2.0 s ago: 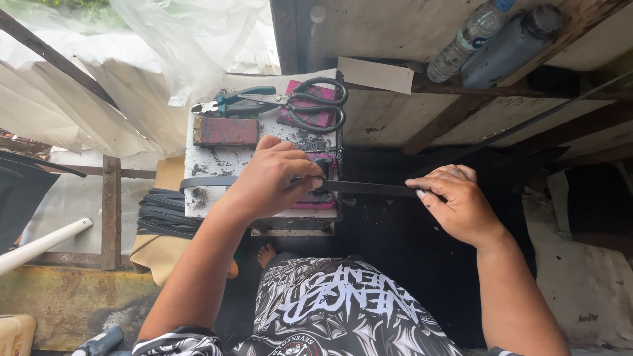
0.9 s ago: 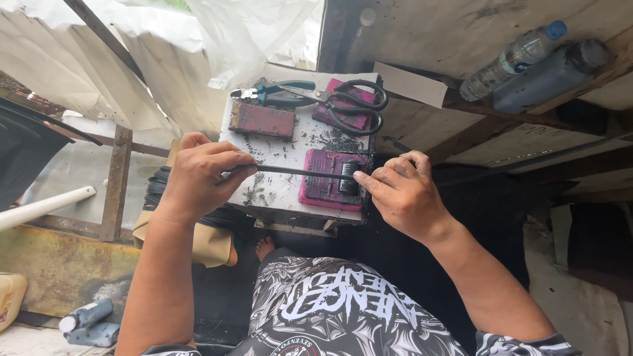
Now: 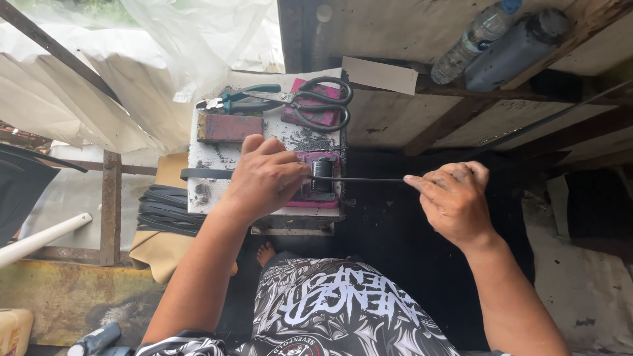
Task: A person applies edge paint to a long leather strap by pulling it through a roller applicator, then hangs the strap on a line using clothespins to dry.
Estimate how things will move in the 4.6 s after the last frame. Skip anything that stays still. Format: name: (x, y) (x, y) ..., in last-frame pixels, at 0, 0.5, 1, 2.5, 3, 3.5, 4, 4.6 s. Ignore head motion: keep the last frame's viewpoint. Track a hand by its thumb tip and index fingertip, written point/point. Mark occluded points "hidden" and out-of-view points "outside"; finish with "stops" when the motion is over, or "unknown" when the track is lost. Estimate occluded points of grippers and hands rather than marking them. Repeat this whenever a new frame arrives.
long black leather strap: (361, 180) (374, 185) (360, 184) (365, 182) (380, 185) (376, 186) (341, 179) (316, 175)
left hand: (303, 176)/(304, 175) (319, 171)/(319, 172) (331, 176)/(331, 172) (294, 178)/(296, 178) (320, 175)/(320, 172) (318, 168)/(320, 167) (284, 171)/(287, 162) (236, 172)/(237, 170)
right hand: (424, 183)/(409, 183) (438, 189)/(427, 185) (397, 181)/(381, 176) (420, 185)/(411, 188) (442, 190)/(435, 185) (439, 186)/(422, 189) (378, 180)/(368, 178) (360, 176)/(352, 175)

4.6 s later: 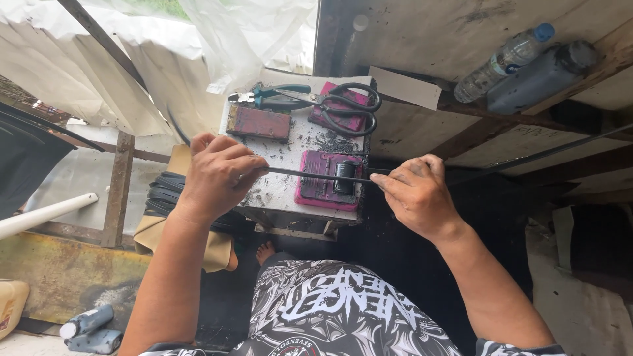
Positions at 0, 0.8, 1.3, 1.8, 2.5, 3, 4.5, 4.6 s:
long black leather strap: (341, 178) (400, 191) (413, 188) (389, 183) (322, 169) (326, 173) (427, 197) (431, 199)
left hand: (264, 166)/(266, 165) (337, 182)/(339, 180) (354, 169)/(355, 167) (363, 171)/(363, 166) (231, 162)/(236, 158) (248, 161)/(251, 159) (360, 172)/(360, 169) (363, 171)/(363, 169)
right hand: (384, 183)/(376, 181) (454, 204)/(446, 202) (468, 191)/(454, 190) (414, 185)/(400, 181) (374, 179)/(361, 173) (387, 181)/(371, 177) (479, 201)/(464, 198) (474, 199)/(454, 196)

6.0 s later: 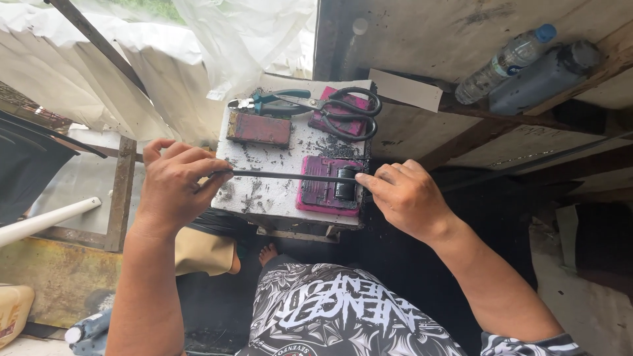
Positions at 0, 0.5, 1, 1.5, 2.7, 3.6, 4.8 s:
long black leather strap: (312, 177) (312, 181) (369, 189) (418, 198) (509, 244) (581, 232) (599, 269)
left hand: (224, 172)/(229, 167) (227, 173)/(230, 172) (279, 175)/(282, 176) (331, 184)/(336, 185) (423, 225)/(423, 222) (451, 234)/(443, 244) (446, 250)/(443, 256)
right hand: (372, 184)/(361, 182) (372, 185)/(356, 182) (422, 195)/(410, 194) (473, 209)/(465, 207) (579, 260)/(565, 248) (597, 251)/(592, 232) (618, 279)/(607, 257)

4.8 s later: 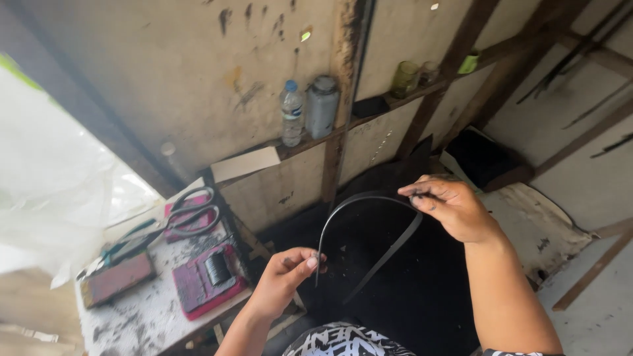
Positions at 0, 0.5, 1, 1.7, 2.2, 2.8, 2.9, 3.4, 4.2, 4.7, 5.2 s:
long black leather strap: (401, 202) (417, 231) (486, 249) outside outside outside outside outside outside outside outside
left hand: (316, 260)/(322, 265) (329, 260)/(334, 263) unknown
right hand: (414, 200)/(401, 191) (437, 236)/(427, 231) (505, 261)/(496, 255) (615, 267)/(603, 258) outside outside outside outside outside outside outside

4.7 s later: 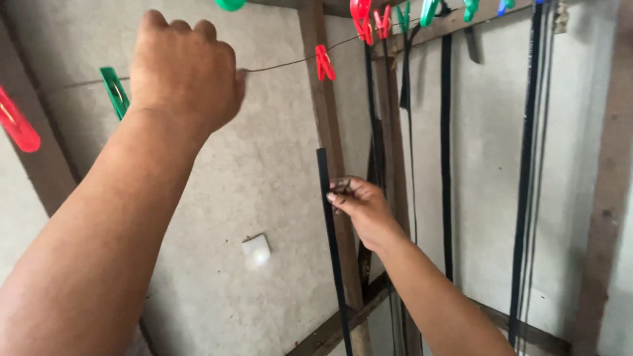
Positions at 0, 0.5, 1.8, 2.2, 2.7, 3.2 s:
long black leather strap: (336, 262) (342, 239) (320, 205) (320, 204) (326, 202) (338, 201)
red clothespin: (324, 62) (335, 50) (301, 57) (303, 58) (305, 58) (318, 42)
blue clothespin: (231, 64) (202, 78) stops
left hand: (249, 77)/(218, 67) (307, 74)/(338, 42) (306, 32)/(297, 45) (309, 37)/(296, 48) (312, 43)/(295, 58) (322, 26)/(309, 28)
right hand: (330, 197)/(329, 189) (333, 165)/(333, 159) (306, 123)/(306, 114) (306, 117)/(305, 108) (312, 120)/(309, 112) (351, 237)/(340, 246)

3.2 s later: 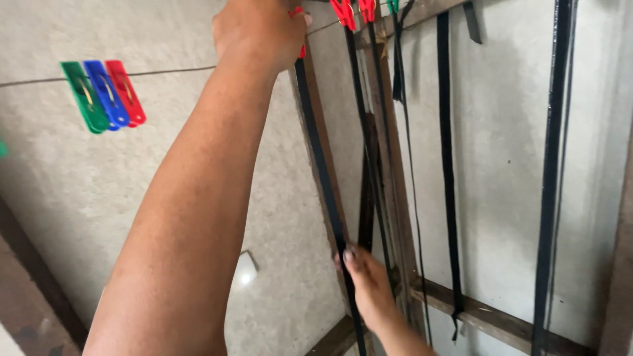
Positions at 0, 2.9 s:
long black leather strap: (333, 213) (381, 313)
right hand: (350, 253)/(339, 263) outside

